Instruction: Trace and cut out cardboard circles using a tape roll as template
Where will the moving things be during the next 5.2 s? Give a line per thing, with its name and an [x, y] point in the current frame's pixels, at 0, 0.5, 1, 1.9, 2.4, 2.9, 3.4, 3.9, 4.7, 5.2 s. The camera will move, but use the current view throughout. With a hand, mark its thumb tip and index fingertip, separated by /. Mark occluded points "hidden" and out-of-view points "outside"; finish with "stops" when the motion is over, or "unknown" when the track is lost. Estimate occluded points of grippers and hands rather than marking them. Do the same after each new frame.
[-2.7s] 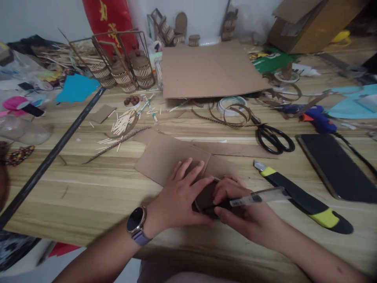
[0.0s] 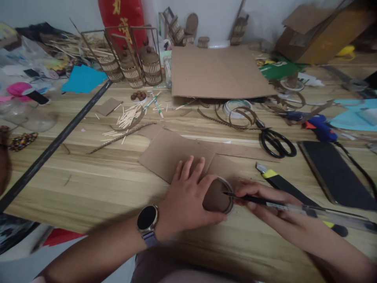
clear pen with black tip: [283, 207] [260, 182] [249, 171] [232, 167] [282, 188] [265, 212] [270, 215] [265, 219] [262, 235] [250, 232]
right hand: [244, 201]/[236, 201] [232, 193]/[232, 202] [230, 189]/[231, 198] [226, 186]/[228, 196] [241, 184]/[239, 186] [230, 196]/[221, 195] [235, 194]/[227, 192] [233, 196]/[223, 194] [240, 202]/[228, 200] [234, 206]/[222, 196]

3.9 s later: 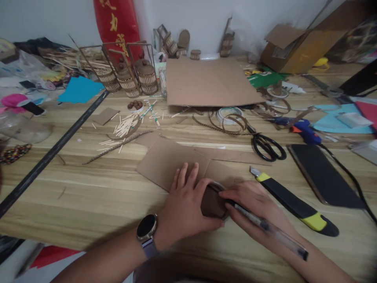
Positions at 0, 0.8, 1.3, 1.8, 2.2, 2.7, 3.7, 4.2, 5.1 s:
clear pen with black tip: [260, 222] [258, 240] [246, 237] [291, 225] [230, 171] [214, 170] [221, 172] [221, 185] [233, 171]
right hand: [229, 201]/[220, 200] [236, 207]/[225, 205] [230, 211]/[219, 202] [247, 207]/[240, 208] [218, 187]/[226, 197] [211, 180]/[219, 188] [216, 185]/[223, 195] [216, 188]/[224, 199] [219, 183]/[226, 193]

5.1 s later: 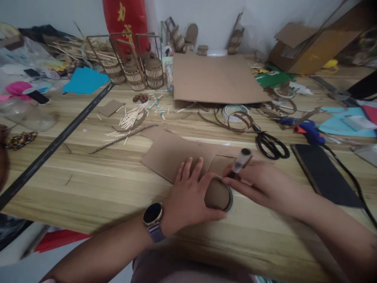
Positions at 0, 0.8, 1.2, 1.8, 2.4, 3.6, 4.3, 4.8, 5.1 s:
clear pen with black tip: [239, 165] [245, 202] [244, 203] [287, 199] [251, 192] [261, 201] [261, 203] [258, 205] [254, 211]
right hand: [225, 176]/[230, 187] [228, 204]/[227, 191] [228, 204]/[226, 194] [253, 188]/[236, 185] [226, 189]/[226, 192] [234, 190]/[230, 191] [232, 191]/[228, 192] [231, 189]/[227, 195] [226, 196]/[223, 200]

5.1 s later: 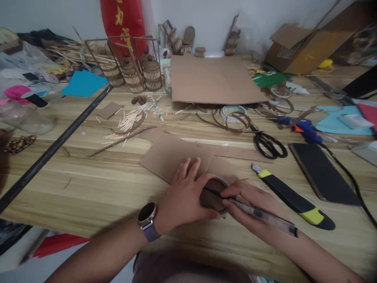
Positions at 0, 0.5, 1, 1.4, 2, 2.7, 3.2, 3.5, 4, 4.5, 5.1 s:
clear pen with black tip: [252, 211] [253, 205] [257, 198] [254, 218] [256, 195] [249, 173] [253, 172] [256, 174] [258, 169] [258, 160] [255, 165]
thin white tape roll: [214, 197] [214, 196] [215, 197] [214, 196] [214, 196] [215, 196] [221, 196] [217, 199] [193, 149] [198, 133] [197, 132]
notched cardboard piece: [180, 160] [180, 160] [180, 160] [180, 160] [180, 160] [180, 160] [180, 160] [180, 160] [180, 160] [180, 160] [194, 173]
cardboard strip loop: [237, 122] [237, 122] [237, 122] [237, 122] [237, 122] [237, 122] [237, 122] [237, 122] [237, 122] [239, 122] [243, 137]
left hand: [219, 221]/[213, 179] [219, 221]/[213, 179] [218, 221]/[213, 179] [219, 219]/[213, 178] [220, 222]/[213, 177] [219, 222]/[212, 177] [223, 221]/[211, 190] [207, 210]/[202, 205] [186, 160]/[186, 160] [195, 141]/[198, 136] [202, 172]/[196, 151]
right hand: [225, 197]/[222, 200] [226, 199]/[226, 207] [230, 188]/[227, 190] [225, 204]/[222, 209] [226, 195]/[232, 205] [230, 184]/[242, 187] [229, 166]/[223, 162] [229, 167]/[222, 164] [240, 164]/[230, 157] [253, 162]/[235, 151] [248, 159]/[237, 150]

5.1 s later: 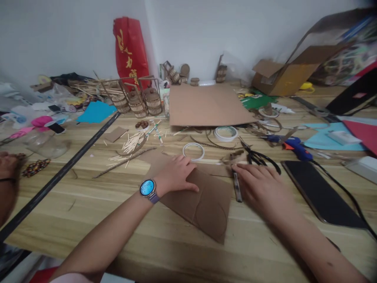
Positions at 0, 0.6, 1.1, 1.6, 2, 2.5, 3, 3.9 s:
notched cardboard piece: [188, 193] [182, 208] [179, 208] [179, 208] [179, 208] [179, 208] [179, 208] [186, 190]
black scissors: [258, 158] [258, 158] [256, 160] [292, 163] [268, 169] [238, 181] [238, 182] [258, 190]
thin cardboard sliver: hidden hidden hidden hidden hidden [206, 175] [182, 161] [178, 156]
left hand: [199, 192]/[193, 170] [203, 189]/[192, 178] [210, 198]/[199, 184] [210, 195]/[200, 184] [208, 193]/[201, 184] [203, 176]/[203, 170] [175, 156]/[175, 148] [214, 207]/[223, 188]
right hand: [241, 178]/[231, 169] [222, 192]/[217, 186] [254, 162]/[257, 162] [287, 156]/[270, 155] [264, 166]/[262, 152] [235, 181]/[229, 167] [237, 185]/[233, 164] [234, 184]/[238, 178]

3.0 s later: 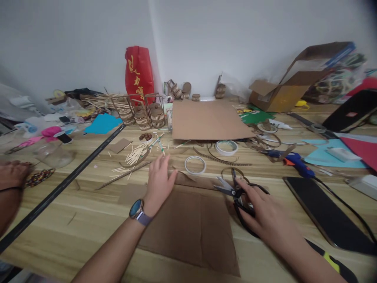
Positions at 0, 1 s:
notched cardboard piece: [183, 224] [188, 206]
black scissors: [240, 198] [260, 208]
left hand: [177, 169]/[177, 161] [217, 225]/[225, 205]
right hand: [240, 201]/[234, 180] [236, 200]/[240, 194]

